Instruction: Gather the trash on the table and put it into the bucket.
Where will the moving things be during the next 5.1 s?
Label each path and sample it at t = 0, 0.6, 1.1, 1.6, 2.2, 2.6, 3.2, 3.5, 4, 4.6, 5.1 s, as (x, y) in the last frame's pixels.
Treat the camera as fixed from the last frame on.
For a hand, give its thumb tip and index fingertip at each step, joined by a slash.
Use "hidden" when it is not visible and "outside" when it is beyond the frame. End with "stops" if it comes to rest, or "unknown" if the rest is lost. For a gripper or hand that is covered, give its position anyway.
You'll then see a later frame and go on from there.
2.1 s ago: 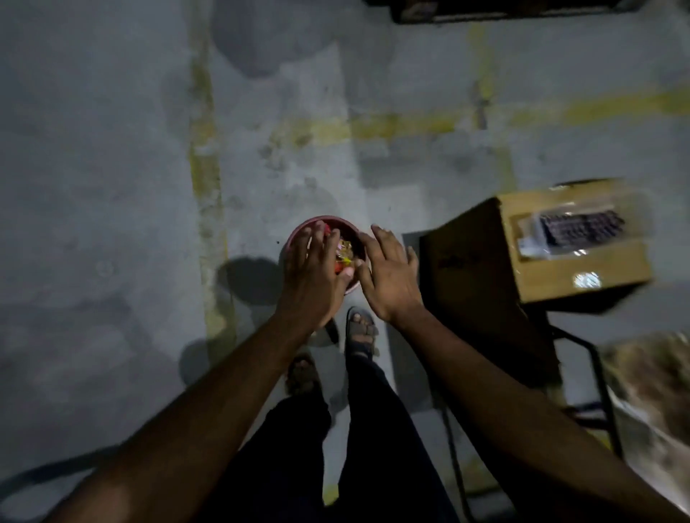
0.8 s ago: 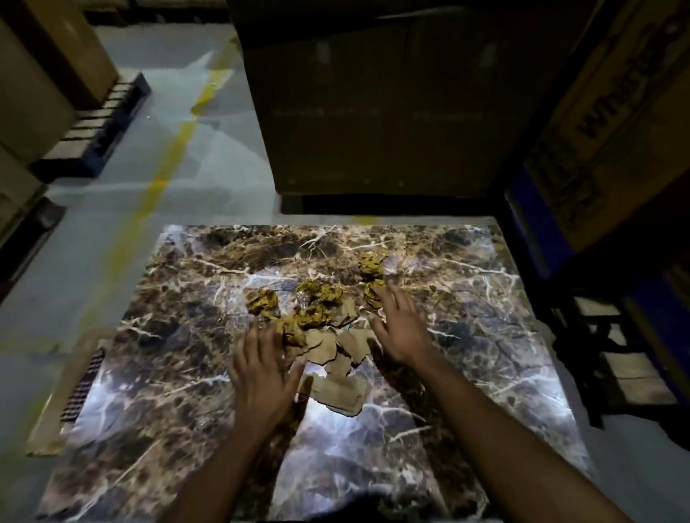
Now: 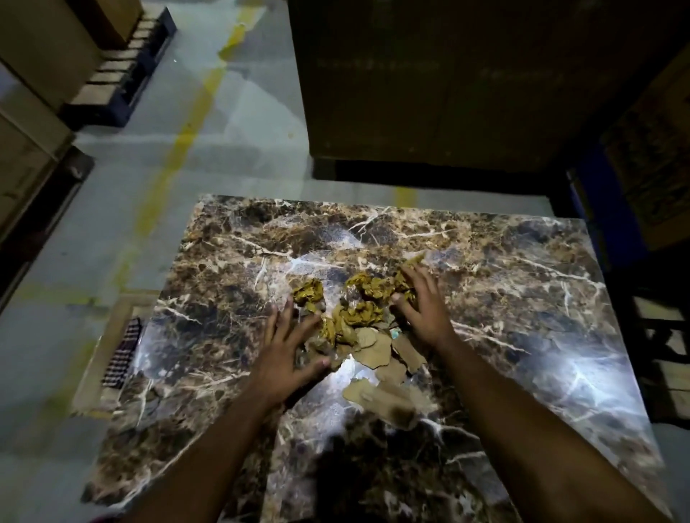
bunch of crumpled yellow wrappers and scraps: (347, 311) (339, 308) (341, 315) (362, 324) (384, 342) (280, 401) outside outside outside outside outside
left hand: (332, 358)/(318, 309) (346, 325)/(333, 293) (349, 321)/(340, 300) (375, 334)/(364, 306) (393, 354)/(369, 324) (281, 411)/(264, 391) outside outside outside outside outside
right hand: (394, 293)/(404, 266) (361, 305)/(348, 281) (360, 319)/(346, 296) (382, 324)/(381, 284) (402, 320)/(386, 322) (282, 384)/(283, 378) outside outside outside outside outside

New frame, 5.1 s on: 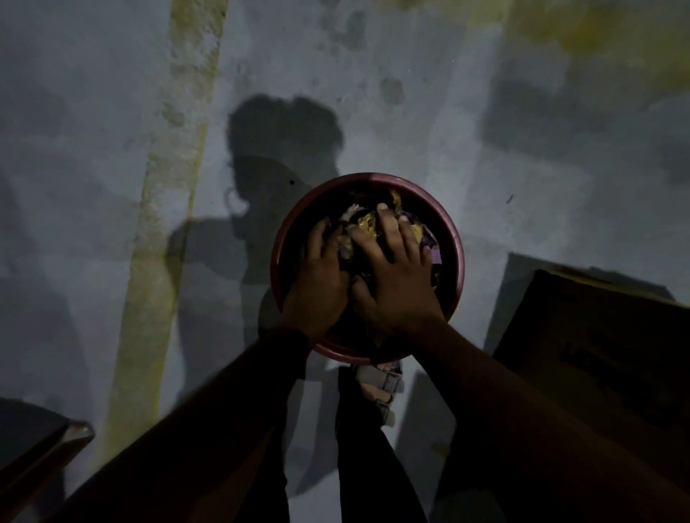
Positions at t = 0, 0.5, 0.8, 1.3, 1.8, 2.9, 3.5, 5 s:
bunch of crumpled yellow wrappers and scraps: (361, 239) (361, 244) (367, 243) (395, 257) (395, 257) hidden hidden hidden
left hand: (344, 264)/(338, 222) (355, 259)/(344, 229) (364, 268)/(349, 218) (362, 326)/(345, 231) unknown
right hand: (350, 276)/(354, 229) (355, 258)/(366, 222) (368, 255)/(377, 222) (391, 324)/(402, 254) unknown

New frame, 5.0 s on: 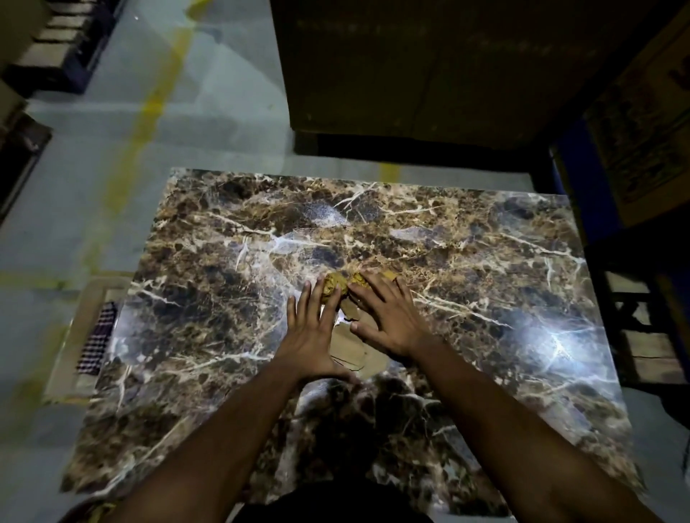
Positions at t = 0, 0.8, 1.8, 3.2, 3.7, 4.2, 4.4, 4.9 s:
bunch of torn brown cardboard pieces: (351, 329) (351, 316) (361, 318) (427, 357) (431, 336) (430, 326) (414, 316) (399, 313)
left hand: (364, 378)/(336, 286) (355, 308)/(344, 287) (362, 283)/(371, 279) (356, 322)/(345, 317) (358, 286)/(345, 267) (367, 287)/(364, 289) (386, 308)/(393, 312) (402, 285)/(400, 280)
right hand: (351, 321)/(351, 282) (361, 304)/(348, 293) (361, 290)/(358, 279) (445, 327)/(439, 318) (449, 304)/(442, 298) (447, 298)/(443, 291) (434, 293)/(435, 286) (408, 297)/(412, 295)

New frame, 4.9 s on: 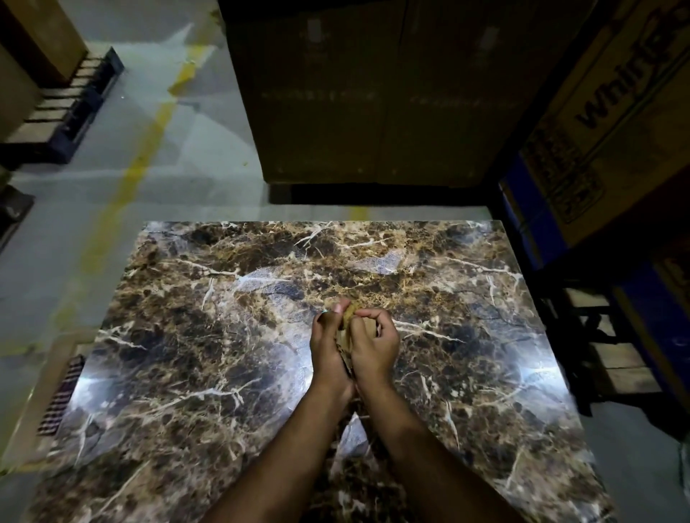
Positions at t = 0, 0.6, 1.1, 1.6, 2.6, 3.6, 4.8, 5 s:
bunch of torn brown cardboard pieces: (346, 332) (336, 332) (204, 390) outside outside outside outside outside
left hand: (345, 305)/(348, 304) (333, 305)/(337, 301) (174, 369)/(190, 371) outside outside outside outside outside
right hand: (353, 317)/(354, 314) (340, 306)/(325, 297) (174, 388)/(175, 373) outside outside outside outside outside/(71, 521)

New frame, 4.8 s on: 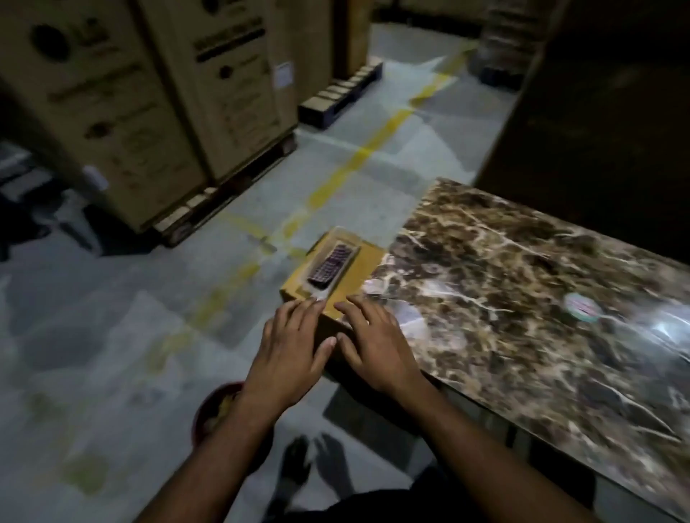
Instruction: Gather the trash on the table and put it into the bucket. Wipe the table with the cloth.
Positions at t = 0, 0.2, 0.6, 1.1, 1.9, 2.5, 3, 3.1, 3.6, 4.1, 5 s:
purple and white checkered cloth: (331, 265) (331, 265) (331, 265) (331, 265) (335, 255) (338, 257) (391, 222) (414, 228) (473, 257) (483, 271) (445, 248)
left hand: (332, 335)/(322, 302) (432, 330)/(421, 302) (522, 369)/(512, 352) (475, 336)/(478, 322) (328, 267)/(328, 266) (332, 268)/(329, 271) (382, 226)/(390, 218) (405, 224)/(409, 213) (503, 244)/(490, 257) (484, 256)/(483, 256) (439, 223)/(436, 206)
right hand: (341, 333)/(338, 303) (446, 335)/(445, 304) (588, 404)/(579, 378) (540, 362)/(539, 342) (359, 260)/(361, 246) (367, 254)/(368, 241) (406, 232)/(408, 221) (430, 230)/(432, 224) (479, 259)/(489, 250) (509, 265)/(522, 253) (459, 235)/(455, 233)

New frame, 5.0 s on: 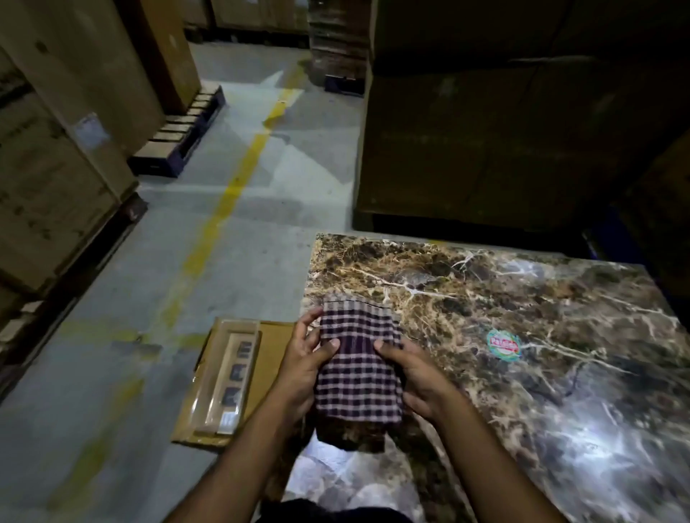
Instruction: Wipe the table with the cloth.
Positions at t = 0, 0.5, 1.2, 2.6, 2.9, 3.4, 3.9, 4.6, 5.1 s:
purple and white checkered cloth: (359, 359) (343, 330) (353, 253) (348, 244) (344, 260) (340, 269) (328, 290) (330, 358) (320, 374)
left hand: (342, 342)/(330, 314) (331, 328)/(335, 293) (331, 280)/(330, 258) (314, 297)/(310, 278) (309, 305)/(308, 286) (304, 323)/(304, 300) (299, 343)/(300, 319) (288, 389)/(290, 355) (273, 418)/(281, 390)
right hand: (369, 348)/(364, 337) (368, 334)/(383, 306) (373, 275)/(374, 257) (333, 251)/(338, 233) (330, 270)/(334, 249) (325, 276)/(330, 254) (313, 297)/(316, 272) (320, 366)/(322, 332) (307, 376)/(317, 340)

